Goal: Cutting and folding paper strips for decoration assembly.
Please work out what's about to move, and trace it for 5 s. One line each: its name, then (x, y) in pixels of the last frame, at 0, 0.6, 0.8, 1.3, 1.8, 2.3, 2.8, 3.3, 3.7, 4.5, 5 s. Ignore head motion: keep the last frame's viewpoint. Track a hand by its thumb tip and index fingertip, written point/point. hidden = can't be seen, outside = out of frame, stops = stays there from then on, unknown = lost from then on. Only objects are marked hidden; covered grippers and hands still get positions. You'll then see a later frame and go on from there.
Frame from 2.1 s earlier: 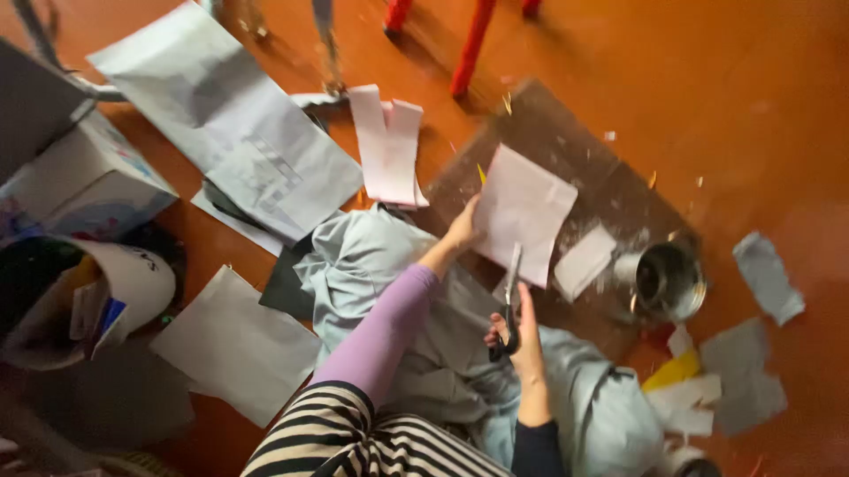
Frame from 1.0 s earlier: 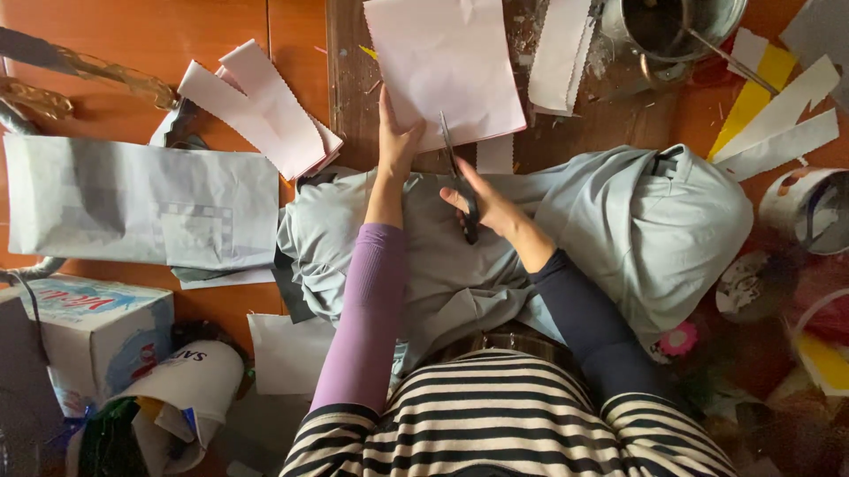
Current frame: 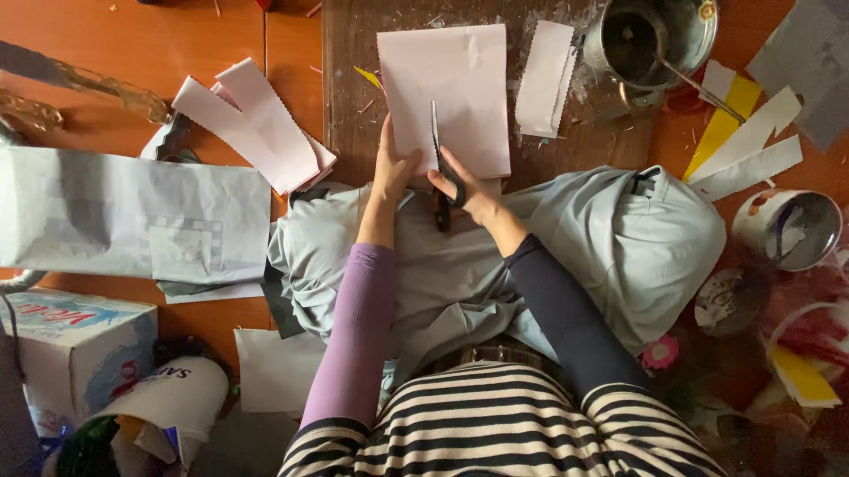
black-handled pinking shears: (440, 170) (442, 144) (440, 147) (442, 119) (448, 100) (469, 124) (496, 167) (498, 163) (502, 164) (500, 164) (504, 173)
stack of pale pink and red paper: (446, 102) (455, 102) (454, 108) (463, 108) (470, 111) (472, 128) (472, 128) (479, 136) (487, 139) (444, 107) (445, 107)
pale pink and red paper strip bundle: hidden hidden hidden hidden hidden (319, 66) (234, 127) (244, 132) stops
left hand: (418, 151)/(395, 109) (424, 155)/(403, 114) (423, 154)/(403, 114) (425, 156)/(409, 112) (428, 162)/(414, 117) (342, 130)/(298, 89) (280, 159)/(208, 140) (446, 167)/(427, 158) (459, 180)/(453, 148) (433, 160)/(420, 129) (440, 163)/(419, 132)
right hand: (431, 173)/(440, 148) (431, 147)/(442, 123) (420, 154)/(438, 121) (420, 126)/(445, 98) (426, 107)/(447, 78) (453, 139)/(466, 96) (475, 175)/(494, 139) (482, 177)/(503, 143) (488, 177)/(506, 142) (492, 169)/(493, 174) (495, 182)/(500, 157)

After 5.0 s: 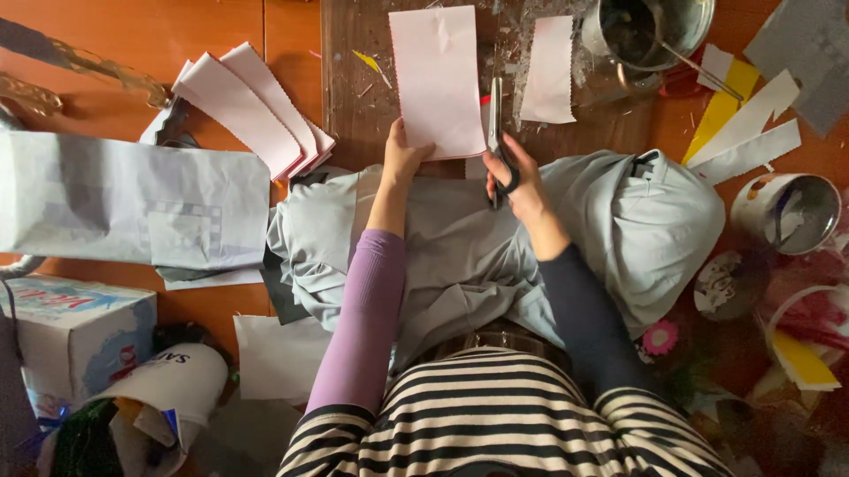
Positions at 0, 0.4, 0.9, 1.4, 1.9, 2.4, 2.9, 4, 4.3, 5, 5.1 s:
black-handled pinking shears: (496, 148) (469, 205) (460, 189) (458, 190) (455, 168) (453, 156) (453, 144) (451, 82) (454, 54) (453, 58) (451, 66)
stack of pale pink and red paper: (438, 82) (440, 81) (439, 82) (439, 81) (445, 78) (449, 88) (450, 83) (456, 76) (461, 68) (448, 100) (441, 105)
left hand: (433, 143)/(413, 111) (435, 141)/(416, 111) (436, 143)/(415, 112) (436, 144)/(417, 114) (437, 144)/(421, 108) (438, 148)/(421, 113) (438, 146)/(424, 110) (437, 142)/(424, 102) (444, 139)/(431, 96) (442, 144)/(422, 97) (439, 145)/(417, 101)
right hand: (488, 157)/(493, 133) (459, 217)/(469, 186) (444, 194)/(455, 162) (439, 202)/(455, 163) (441, 172)/(453, 148) (443, 158)/(454, 137) (441, 145)/(449, 122) (435, 79)/(451, 54) (432, 67)/(460, 34) (431, 66)/(449, 30) (430, 72)/(444, 34)

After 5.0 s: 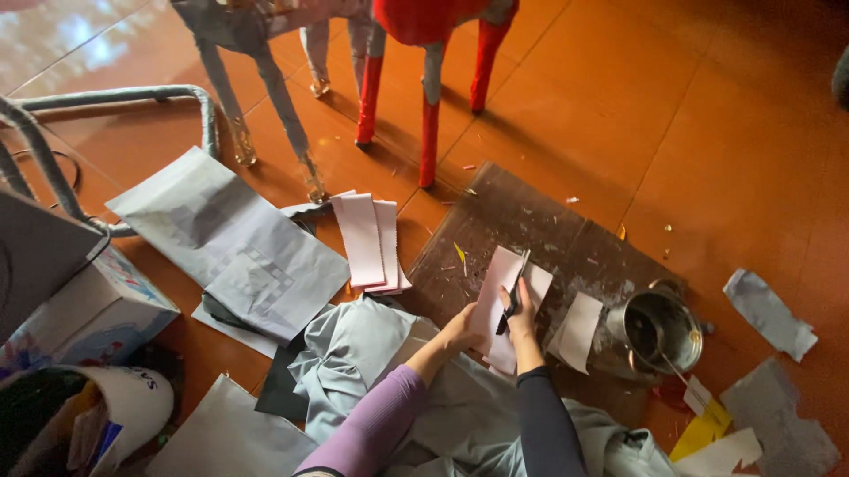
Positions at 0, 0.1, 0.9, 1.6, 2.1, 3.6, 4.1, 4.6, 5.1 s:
black-handled pinking shears: (513, 294) (511, 298) (555, 372) (519, 331) (508, 338) (567, 316) stops
stack of pale pink and red paper: (512, 307) (506, 308) (506, 287) (506, 287) (495, 274) (460, 326) (437, 335) (369, 380) (378, 367)
pale pink and red paper strip bundle: hidden hidden (364, 209) (377, 194) stops
left hand: (484, 338)/(486, 301) (482, 337)/(481, 301) (364, 244)/(352, 229) (461, 302)/(452, 292) (470, 307)/(462, 307) (393, 321)/(403, 313) (368, 296)/(403, 303) (363, 288)/(396, 283) (366, 288)/(403, 291)
right hand: (500, 288)/(519, 278) (500, 290)/(518, 276) (534, 373)/(555, 349) (509, 348)/(510, 319) (491, 344)/(501, 315) (413, 353)/(413, 336) (410, 367)/(403, 354) (387, 422)/(380, 413) (496, 286)/(480, 284)

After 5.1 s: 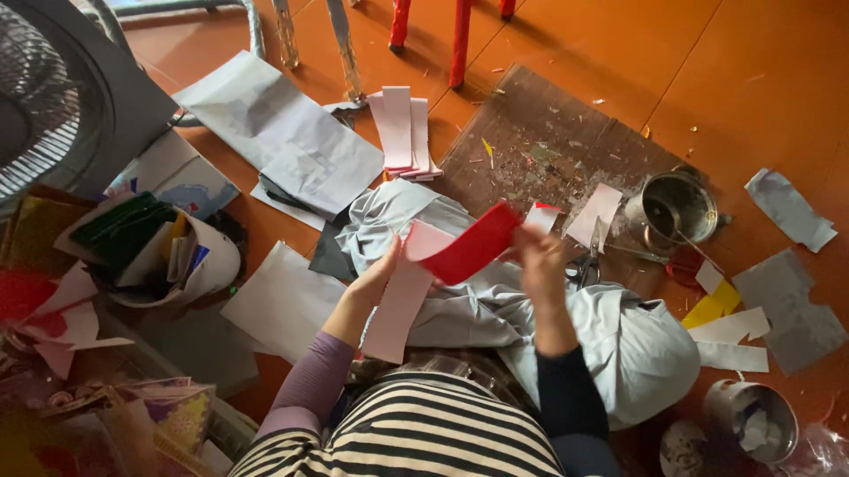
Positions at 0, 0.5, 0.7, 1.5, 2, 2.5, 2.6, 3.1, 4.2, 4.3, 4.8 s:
stack of pale pink and red paper: (409, 286) (416, 288) (426, 291) (422, 289) (425, 289) (430, 287) (432, 287) (435, 289) (430, 300) stops
left hand: (393, 235)/(428, 240) (425, 248)/(447, 257) (437, 255)/(454, 257) (437, 259)/(457, 254) (438, 258)/(457, 252) (435, 259)/(451, 250) (436, 265)/(452, 258) (439, 266)/(453, 259) (440, 266)/(458, 257) (441, 268)/(458, 259) (449, 254)/(450, 251)
right hand: (519, 228)/(503, 227) (489, 242)/(484, 234) (453, 256)/(450, 240) (465, 252)/(465, 244) (465, 254)/(465, 249) (468, 254)/(469, 250) (469, 254)/(471, 251) (470, 258)/(471, 255) (473, 253)/(471, 249) (474, 252)/(472, 248) (470, 256)/(470, 262)

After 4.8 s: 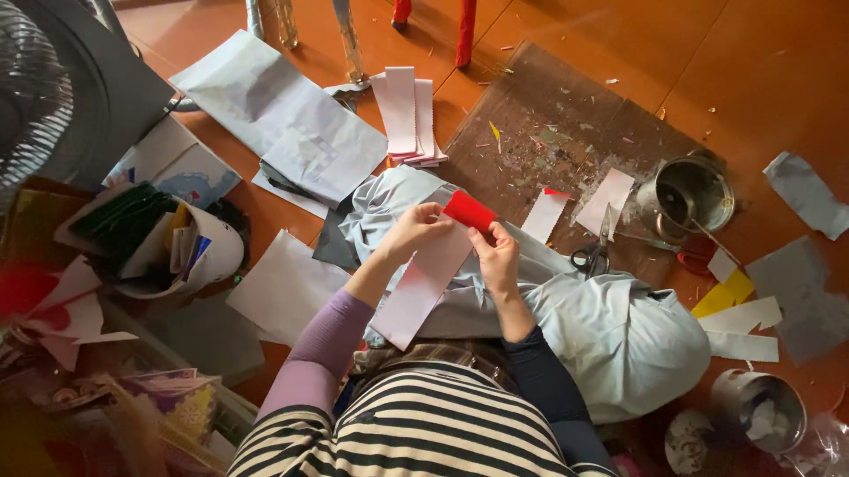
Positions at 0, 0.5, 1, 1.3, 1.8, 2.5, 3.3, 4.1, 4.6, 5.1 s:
stack of pale pink and red paper: (428, 276) (429, 277) (438, 274) (458, 241) (473, 220) (454, 209) (422, 212) (472, 256) stops
left hand: (450, 225)/(452, 222) (452, 229)/(459, 218) (454, 246)/(466, 241) (437, 194)/(452, 183) (443, 217)/(481, 196) (434, 149)/(455, 149) (391, 152)/(424, 157) (487, 218)/(506, 225) (488, 226)/(506, 227) (486, 219)/(508, 223)
right hand: (472, 228)/(471, 233) (471, 231)/(471, 231) (502, 222)/(498, 194) (479, 259)/(469, 240) (486, 214)/(484, 205) (465, 227)/(468, 224) (473, 277)/(450, 264) (519, 224)/(524, 213) (515, 222)/(520, 223) (523, 225)/(523, 216)

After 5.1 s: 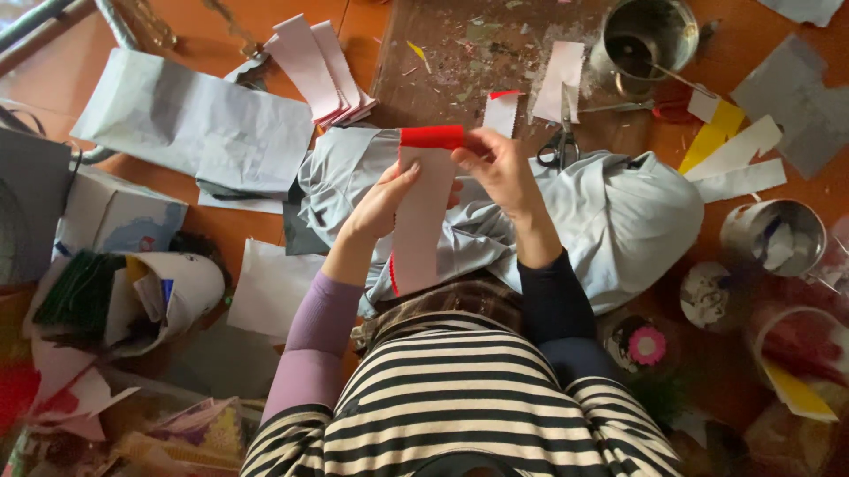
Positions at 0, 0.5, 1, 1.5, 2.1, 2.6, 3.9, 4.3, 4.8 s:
stack of pale pink and red paper: (422, 209) (430, 200) (454, 184) (439, 188) (433, 188) (435, 193) (443, 228) (442, 210) (422, 168)
left hand: (414, 165)/(443, 156) (410, 160)/(423, 149) (429, 140)/(434, 124) (409, 149)/(411, 139) (410, 181)/(424, 163) (385, 164)/(390, 149) (447, 177)/(448, 167) (429, 158)/(432, 150) (385, 115)/(416, 95)
right hand: (453, 154)/(454, 142) (456, 145)/(452, 132) (462, 146)/(467, 139) (459, 156)/(458, 135) (482, 172)/(455, 104) (481, 163)/(471, 155) (465, 168)/(476, 168) (462, 154)/(455, 134) (431, 165)/(425, 141)

